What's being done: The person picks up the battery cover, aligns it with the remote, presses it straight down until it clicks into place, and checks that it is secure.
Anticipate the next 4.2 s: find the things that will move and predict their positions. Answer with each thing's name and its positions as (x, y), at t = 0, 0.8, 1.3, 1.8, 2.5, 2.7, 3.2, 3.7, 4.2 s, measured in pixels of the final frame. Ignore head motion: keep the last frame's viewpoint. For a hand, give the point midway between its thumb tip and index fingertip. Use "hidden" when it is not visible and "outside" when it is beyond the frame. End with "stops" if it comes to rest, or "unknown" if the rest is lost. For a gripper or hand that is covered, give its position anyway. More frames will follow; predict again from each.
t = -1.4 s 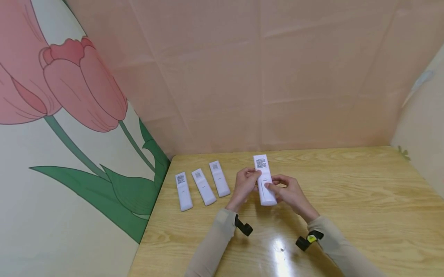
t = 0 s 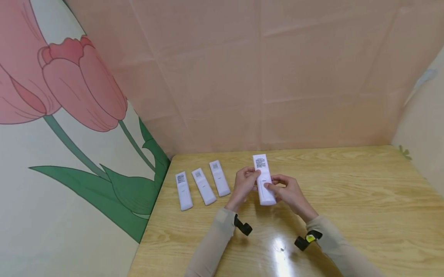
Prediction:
white remote control: (264, 179) (256, 172) (250, 168) (245, 165) (238, 167) stops
left hand: (267, 170) (258, 164) (252, 161) (248, 159) (241, 163) (241, 163) (240, 165) stops
right hand: (274, 182) (271, 181) (265, 181) (260, 178) (252, 179) (251, 180) stops

